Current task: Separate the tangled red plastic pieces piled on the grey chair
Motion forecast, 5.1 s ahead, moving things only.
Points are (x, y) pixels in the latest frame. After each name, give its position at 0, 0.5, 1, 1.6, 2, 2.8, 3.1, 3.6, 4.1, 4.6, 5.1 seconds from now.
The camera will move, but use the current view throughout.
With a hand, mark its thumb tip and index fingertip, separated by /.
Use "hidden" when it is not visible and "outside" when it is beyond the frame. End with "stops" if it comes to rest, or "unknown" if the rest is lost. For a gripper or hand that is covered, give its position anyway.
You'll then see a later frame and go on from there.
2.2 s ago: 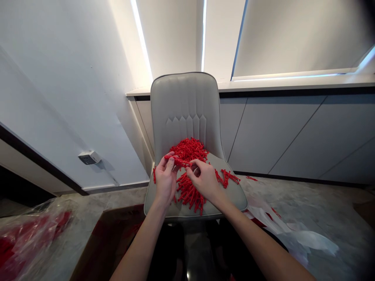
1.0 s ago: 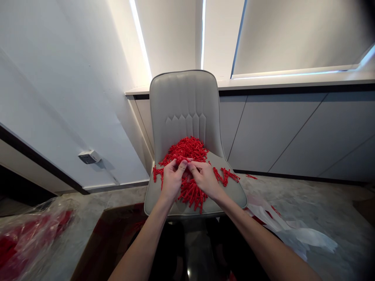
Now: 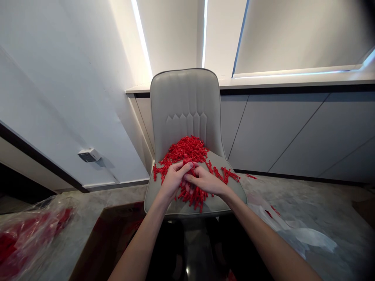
red plastic clothespin: (191, 165) (193, 158) (193, 157) (185, 158) (186, 159) (186, 161) (190, 160) (190, 165) (190, 169) (186, 167) (187, 163)
left hand: (194, 163)/(198, 166) (196, 163)/(195, 171) (197, 164)/(196, 171) (186, 157)/(189, 158) (180, 156)/(183, 155) (189, 159)/(189, 159) (195, 163)/(199, 165) (191, 159)/(198, 163) (187, 158)/(186, 162) (181, 156)/(184, 162) (184, 159)/(186, 162)
right hand: (181, 175)/(185, 187) (188, 163)/(188, 180) (187, 162)/(187, 177) (185, 163)/(187, 174) (192, 159)/(189, 166) (188, 162)/(189, 176) (186, 162)/(192, 175) (187, 160)/(189, 177) (190, 157)/(181, 177) (186, 167)/(186, 172) (189, 165)/(186, 165)

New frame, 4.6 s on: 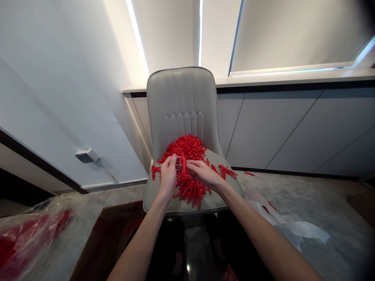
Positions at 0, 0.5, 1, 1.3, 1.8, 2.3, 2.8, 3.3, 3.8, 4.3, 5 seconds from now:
red plastic clothespin: (183, 165) (185, 162) (189, 158) (187, 161) (184, 161) (189, 165) (187, 171) hidden hidden hidden hidden
bunch of red plastic clothespins: (191, 188) (191, 188) (191, 188) (191, 188) (191, 188) (191, 188) (191, 188) (196, 180) (197, 178) (191, 180) (99, 252)
left hand: (178, 155)/(181, 160) (182, 158)/(184, 160) (187, 158)/(186, 158) (195, 163)/(194, 161) (192, 162)/(194, 158) (188, 167)/(189, 165) (190, 175)/(187, 177) (189, 174)/(187, 171) (189, 173)/(188, 173) (186, 174)/(189, 174) (92, 239)/(105, 228)
right hand: (184, 165)/(183, 170) (186, 163)/(184, 164) (189, 157)/(192, 164) (184, 165)/(183, 168) (184, 164)/(181, 166) (197, 156)/(196, 160) (208, 169)/(209, 175) (194, 180)/(200, 172) (197, 178)/(200, 168) (193, 173)/(196, 166) (90, 238)/(96, 226)

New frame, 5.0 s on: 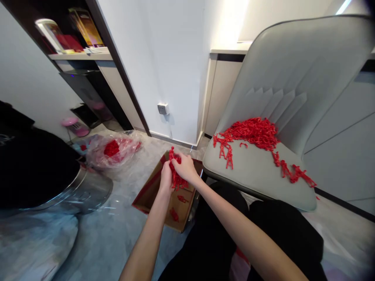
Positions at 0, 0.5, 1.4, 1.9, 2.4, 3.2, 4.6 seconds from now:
bunch of red plastic clothespins: (176, 170) (182, 178) (182, 178) (182, 178) hidden hidden hidden
small red C-shaped clip: (243, 145) (243, 145) (243, 145) (246, 145) (249, 144) (271, 142) (275, 145)
red plastic clothespin: (276, 158) (276, 158) (276, 158) (276, 158) (270, 152) (276, 147) (275, 149)
left hand: (172, 161)/(178, 159) (169, 180)/(170, 180) (257, 157)/(256, 158) (250, 142)/(249, 138) (248, 146)/(249, 145) (275, 144)/(277, 144) (278, 147)/(281, 147)
right hand: (173, 160)/(174, 155) (187, 153)/(182, 154) (290, 158)/(289, 158) (273, 158)/(279, 156) (274, 158)/(271, 153) (278, 147)/(277, 146) (278, 143)/(279, 145)

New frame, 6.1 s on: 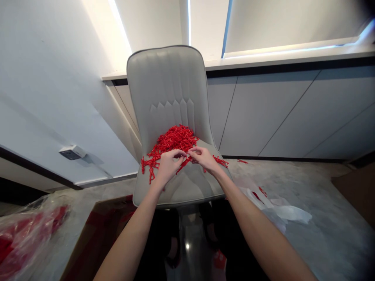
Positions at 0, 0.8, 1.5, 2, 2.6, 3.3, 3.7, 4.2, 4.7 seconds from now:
left hand: (184, 157)/(188, 157) (185, 158)/(188, 157) (185, 157)/(189, 157) (189, 157)/(190, 155) (191, 158)/(193, 153) (193, 163)/(194, 157) (191, 164)/(192, 158) (189, 163)/(190, 157) (188, 163)/(189, 157)
right hand: (186, 153)/(188, 153) (185, 153)/(187, 153) (186, 153)/(187, 153) (188, 151)/(188, 151) (190, 151)/(191, 150) (194, 154)/(195, 153) (195, 154)/(194, 152) (190, 154)/(190, 153) (188, 155)/(189, 153)

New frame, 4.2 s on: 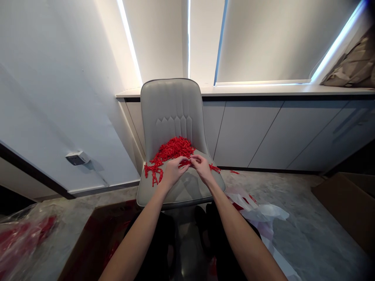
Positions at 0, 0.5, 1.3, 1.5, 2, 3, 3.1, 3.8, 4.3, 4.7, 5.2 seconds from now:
red plastic clothespin: (186, 162) (185, 163) (185, 164) (185, 164) (185, 163) (185, 168) (183, 173) (185, 175) (186, 175) (184, 172) (184, 171)
left hand: (189, 165)/(190, 161) (189, 165)/(189, 161) (185, 167)/(189, 162) (184, 167)/(189, 162) (184, 163)/(187, 163) (186, 168)/(189, 167) (186, 169)/(189, 168) (188, 170)/(189, 169) (188, 171)/(189, 171) (185, 167)/(186, 166) (184, 164)/(184, 160)
right hand: (190, 158)/(190, 158) (189, 159)/(189, 158) (188, 158)/(188, 158) (189, 157)/(188, 158) (187, 158)/(187, 159) (186, 163)/(187, 162) (186, 163)/(187, 163) (187, 162)/(186, 163) (186, 162)/(186, 163) (186, 161)/(185, 161) (185, 164)/(185, 163)

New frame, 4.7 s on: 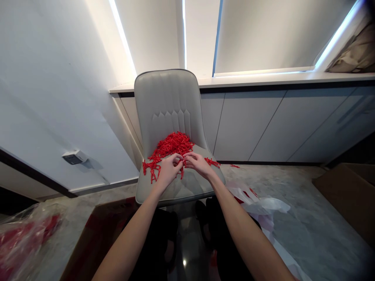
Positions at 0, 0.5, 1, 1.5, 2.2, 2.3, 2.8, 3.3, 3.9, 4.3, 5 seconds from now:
red plastic clothespin: (182, 169) (182, 167) (184, 166) (183, 166) (178, 165) (181, 164) (188, 165) (190, 163) (188, 162) (185, 160) (179, 158)
red plastic clothespin piece: (153, 176) (153, 176) (153, 176) (153, 176) (153, 176) (153, 176) (163, 169) (172, 162) (170, 158) stops
left hand: (183, 163)/(184, 162) (182, 160)/(182, 156) (181, 160)/(182, 160) (181, 160)/(181, 161) (179, 156)/(178, 157) (174, 153)/(176, 155) (166, 176)/(163, 171) (176, 163)/(174, 163) (175, 155)/(175, 157) (176, 154)/(173, 153) (168, 152)/(173, 152)
right hand: (184, 157)/(183, 157) (183, 160)/(183, 159) (184, 160)/(183, 156) (182, 159)/(182, 155) (177, 164)/(179, 161) (178, 162)/(181, 160) (184, 160)/(188, 158) (187, 158)/(190, 156) (189, 157)/(188, 154) (186, 158)/(183, 153) (178, 159)/(177, 151)

